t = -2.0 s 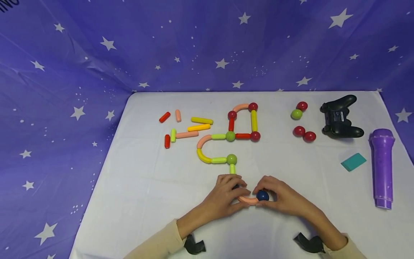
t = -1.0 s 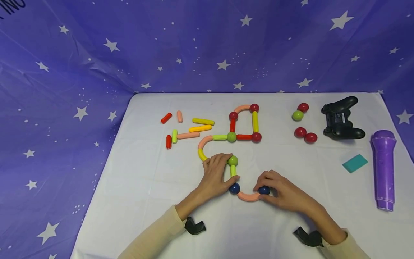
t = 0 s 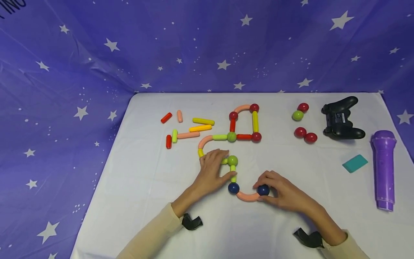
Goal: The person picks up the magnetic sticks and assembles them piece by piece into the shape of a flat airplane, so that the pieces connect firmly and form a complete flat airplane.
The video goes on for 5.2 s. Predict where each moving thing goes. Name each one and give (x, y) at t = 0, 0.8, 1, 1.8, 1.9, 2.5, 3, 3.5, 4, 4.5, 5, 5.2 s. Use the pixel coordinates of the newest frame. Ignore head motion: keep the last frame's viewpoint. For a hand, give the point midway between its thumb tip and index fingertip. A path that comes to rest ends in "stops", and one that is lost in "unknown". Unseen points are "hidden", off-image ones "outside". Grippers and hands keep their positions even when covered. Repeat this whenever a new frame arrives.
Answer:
long pink magnetic stick: (188, 135) (190, 137) (189, 141) (241, 157) (251, 161) (262, 171) (263, 172) (263, 173) (262, 173) (260, 175) stops
left hand: (229, 161) (183, 141) (185, 144) (241, 163) (252, 167) (263, 177) (263, 178) (242, 164) (236, 162) (235, 162) (185, 117) (181, 121)
right hand: (256, 196) (268, 195) (267, 196) (266, 196) (267, 196) (266, 197) (264, 191) (262, 192) (258, 191) (257, 196) stops

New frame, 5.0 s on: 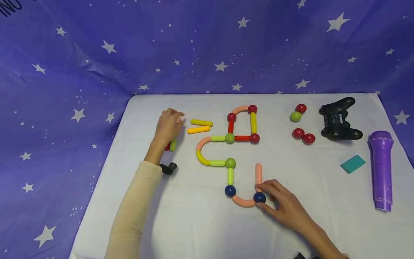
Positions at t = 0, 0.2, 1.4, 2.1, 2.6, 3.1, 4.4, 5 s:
short pink magnetic stick: (178, 117) (178, 117) (247, 163) stops
red magnetic ball: (309, 139) (309, 139) (309, 139) (309, 139) (305, 142) (258, 160) stops
left hand: (184, 119) (179, 122) (246, 164) stops
right hand: (256, 197) (256, 197) (255, 197) (274, 174) (303, 141) (259, 161) (255, 168) (254, 168)

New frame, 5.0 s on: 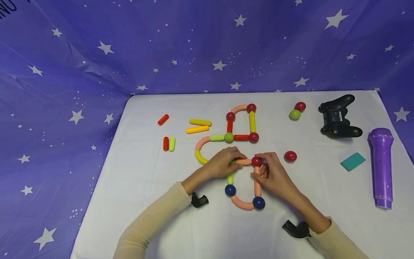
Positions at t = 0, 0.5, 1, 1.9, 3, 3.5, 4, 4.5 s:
red magnetic ball: (290, 156) (290, 156) (291, 156) (306, 132) stops
long orange-yellow magnetic stick: (197, 129) (197, 129) (197, 129) (198, 129) (269, 136) (273, 145) stops
left hand: (244, 164) (244, 165) (243, 165) (196, 130) (265, 136) (271, 143) (271, 144) (206, 120)
right hand: (253, 167) (253, 168) (289, 154) (308, 130) (251, 192) stops

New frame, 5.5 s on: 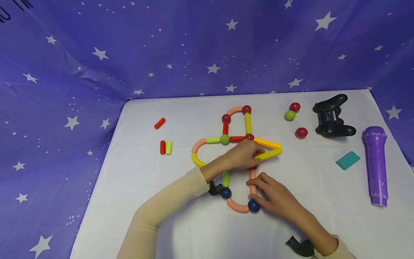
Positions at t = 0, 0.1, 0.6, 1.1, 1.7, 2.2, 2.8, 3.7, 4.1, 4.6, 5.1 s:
magnetic stick and ball airplane assembly: (225, 158) (225, 158) (225, 158) (225, 158) (225, 158) (225, 158) (225, 158) (225, 158) (225, 158) (224, 158) (214, 152)
long pink magnetic stick: (253, 184) (253, 184) (253, 184) (253, 184) (253, 184) (253, 184) (253, 184) (253, 184) (253, 184) (252, 185) (240, 176)
short pink magnetic stick: (239, 165) (239, 165) (239, 165) (239, 165) (239, 165) (239, 165) (239, 165) (239, 165) (239, 165) (237, 165) (227, 158)
red magnetic ball: (252, 164) (252, 164) (252, 164) (252, 164) (252, 164) (252, 164) (252, 164) (252, 164) (252, 164) (251, 164) (240, 158)
red magnetic ball: (301, 133) (301, 133) (301, 133) (301, 133) (301, 134) (294, 150) (288, 151) (286, 150) (286, 150) (285, 150) (273, 143)
long orange-yellow magnetic stick: (267, 143) (267, 143) (267, 143) (267, 143) (267, 143) (270, 142) (270, 143) (270, 145) (268, 144) (267, 144) (255, 138)
long yellow magnetic stick: (269, 154) (272, 155) (271, 156) (271, 157) (271, 158) (270, 157) (270, 157) (270, 157) (270, 157) (268, 158) (256, 151)
left hand: (262, 159) (264, 160) (266, 156) (266, 156) (266, 157) (265, 146) (269, 143) (268, 145) (258, 137) (204, 148) (194, 141)
right hand: (248, 193) (248, 193) (248, 193) (288, 168) (300, 135) (293, 151) (286, 153) (286, 151) (286, 151) (284, 152) (273, 145)

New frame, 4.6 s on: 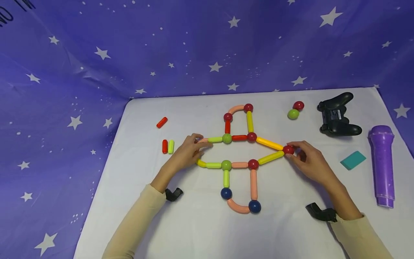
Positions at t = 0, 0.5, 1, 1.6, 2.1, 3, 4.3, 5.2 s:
magnetic stick and ball airplane assembly: (226, 158) (216, 151) stops
long pink magnetic stick: (254, 185) (242, 176) (238, 176) stops
short pink magnetic stick: (239, 165) (229, 157) stops
red magnetic ball: (254, 164) (242, 157) stops
red magnetic ball: (289, 150) (276, 143) (273, 144) stops
long orange-yellow magnetic stick: (270, 144) (257, 138) (252, 138) stops
long yellow magnetic stick: (271, 158) (259, 150) stops
short red magnetic stick: (165, 146) (165, 146) (165, 146) (165, 146) (165, 146) (167, 142) (283, 132) (283, 136)
left hand: (206, 148) (196, 140) (192, 141) (164, 140) (164, 143) (168, 142) (282, 134) (277, 134)
right hand: (287, 151) (276, 145) (273, 145) (275, 145) (276, 145) (258, 174) (238, 195) (275, 162)

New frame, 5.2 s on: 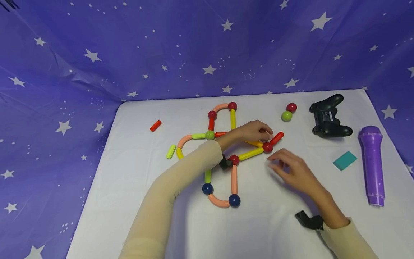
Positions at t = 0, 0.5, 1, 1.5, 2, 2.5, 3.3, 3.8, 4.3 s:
long orange-yellow magnetic stick: (256, 143) (256, 143) (256, 143) (256, 143) (256, 143) (256, 143) (256, 143) (256, 143) (241, 143)
short lime green magnetic stick: (171, 152) (171, 152) (171, 152) (173, 139) (273, 163) (281, 158) (279, 154) (279, 154) (274, 155)
left hand: (271, 136) (206, 133) (159, 148) (174, 142) (270, 160) (280, 155) (267, 148) (187, 144) (180, 149)
right hand: (269, 164) (282, 129) (281, 134) (282, 134) (282, 134) (282, 135) (281, 135) (280, 135) (276, 136)

